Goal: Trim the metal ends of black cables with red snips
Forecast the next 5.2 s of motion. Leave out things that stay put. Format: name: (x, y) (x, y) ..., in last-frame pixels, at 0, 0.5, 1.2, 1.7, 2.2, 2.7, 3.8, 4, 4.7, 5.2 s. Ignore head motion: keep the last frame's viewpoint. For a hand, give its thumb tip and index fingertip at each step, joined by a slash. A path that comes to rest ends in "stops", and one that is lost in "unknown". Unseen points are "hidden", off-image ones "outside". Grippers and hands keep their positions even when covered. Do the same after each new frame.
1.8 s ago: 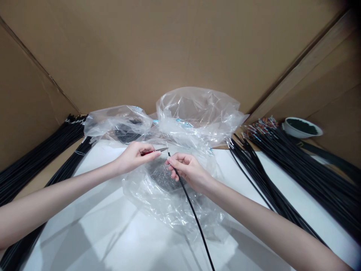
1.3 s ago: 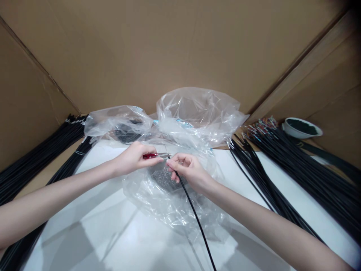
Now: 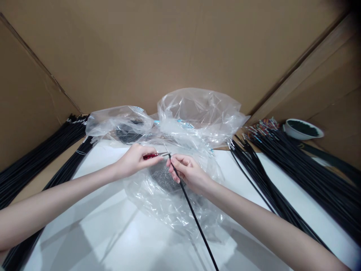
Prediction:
red-handled snips: (155, 155) (154, 155) (154, 154) (150, 149) (146, 148) (148, 155) (149, 182) (152, 175) (154, 170) (154, 172)
black cable with metal ends: (193, 212) (193, 211) (195, 212) (196, 215) (196, 222) (200, 227) (223, 258) (214, 240) (203, 219) (204, 218)
left hand: (163, 159)/(151, 164) (160, 160)/(152, 161) (161, 157)/(150, 164) (157, 154)/(150, 156) (157, 155)/(147, 159) (154, 157)/(145, 160) (160, 194)/(152, 180) (165, 186)/(156, 174) (164, 178)/(156, 170) (165, 179)/(157, 172)
right hand: (170, 158)/(167, 166) (172, 158)/(171, 166) (170, 159)/(168, 167) (173, 162)/(171, 170) (168, 163)/(164, 170) (168, 167)/(168, 170) (190, 193)/(186, 199) (183, 185)/(185, 194) (182, 176)/(184, 185) (181, 179)/(185, 188)

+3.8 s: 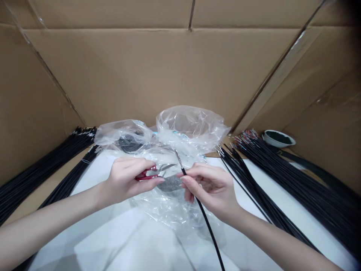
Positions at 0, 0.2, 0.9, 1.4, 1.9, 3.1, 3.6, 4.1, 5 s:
red-handled snips: (153, 173) (155, 169) (156, 166) (157, 168) (157, 169) (155, 165) (151, 162) (154, 158) (203, 200)
black cable with metal ends: (206, 219) (200, 211) (194, 199) (194, 199) (194, 199) (191, 198) (187, 200) (189, 211) (196, 185)
left hand: (162, 180)/(155, 173) (165, 176)/(158, 169) (164, 172)/(158, 166) (165, 173)/(159, 167) (164, 175)/(158, 169) (160, 170)/(154, 169) (158, 163)/(148, 173) (158, 159)/(158, 175) (239, 220)/(209, 218)
right hand: (183, 179)/(181, 184) (178, 175)/(180, 182) (177, 170)/(180, 177) (177, 173)/(180, 179) (177, 172)/(180, 180) (172, 169)/(174, 175) (166, 167)/(169, 173) (162, 166)/(167, 171) outside

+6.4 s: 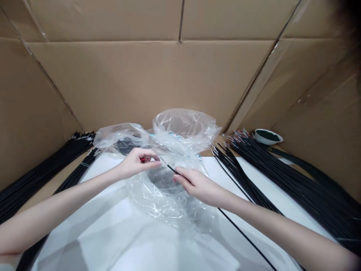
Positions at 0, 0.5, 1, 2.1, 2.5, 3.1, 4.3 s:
red-handled snips: (148, 159) (151, 152) (151, 164) (156, 158) (156, 160) stops
black cable with metal ends: (220, 210) (195, 206) (187, 203) (183, 200) (179, 202) (179, 201) (181, 204)
left hand: (161, 164)/(159, 165) (164, 154)/(159, 156) (163, 163)/(161, 164) (164, 160)/(162, 163) (166, 163)/(163, 161) (165, 163)/(165, 162) (160, 165)/(152, 167)
right hand: (175, 176)/(177, 184) (168, 169)/(166, 179) (167, 174)/(167, 175) (168, 169)/(167, 170) (166, 170)/(172, 171) (165, 170)/(173, 171) (161, 176)/(167, 175)

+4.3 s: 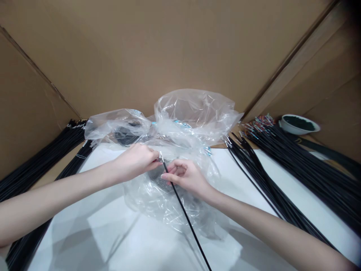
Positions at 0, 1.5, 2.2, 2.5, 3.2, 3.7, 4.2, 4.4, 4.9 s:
red-handled snips: (157, 159) (153, 159) (150, 158) (153, 158) (145, 158) (150, 159) (148, 158) (146, 158) (150, 154)
black cable with metal ends: (185, 213) (185, 217) (191, 216) (190, 216) (191, 216) (192, 216) (192, 217) (193, 215) (197, 215)
left hand: (161, 163)/(151, 164) (156, 160)/(147, 163) (156, 162)/(148, 162) (157, 161)/(149, 164) (153, 163)/(147, 162) (158, 163)/(149, 169) (161, 159)/(150, 167) (160, 157)/(149, 165) (159, 160)/(149, 162)
right hand: (161, 177)/(170, 174) (159, 166)/(166, 170) (162, 166)/(164, 170) (162, 166)/(162, 171) (166, 165)/(163, 170) (166, 166)/(164, 169) (164, 162)/(162, 166) stops

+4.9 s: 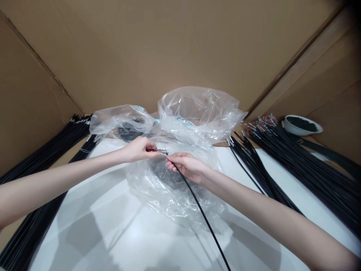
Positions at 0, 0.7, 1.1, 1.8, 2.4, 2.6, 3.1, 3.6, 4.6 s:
black cable with metal ends: (200, 209) (207, 208) (209, 209) (212, 209) (210, 210) (209, 210) (215, 212) (214, 211) (195, 206)
right hand: (166, 158)/(167, 162) (167, 157)/(166, 160) (167, 158)/(169, 163) (167, 157)/(170, 161) (166, 158)/(171, 159) (166, 158)/(171, 159) (167, 159)/(174, 158) stops

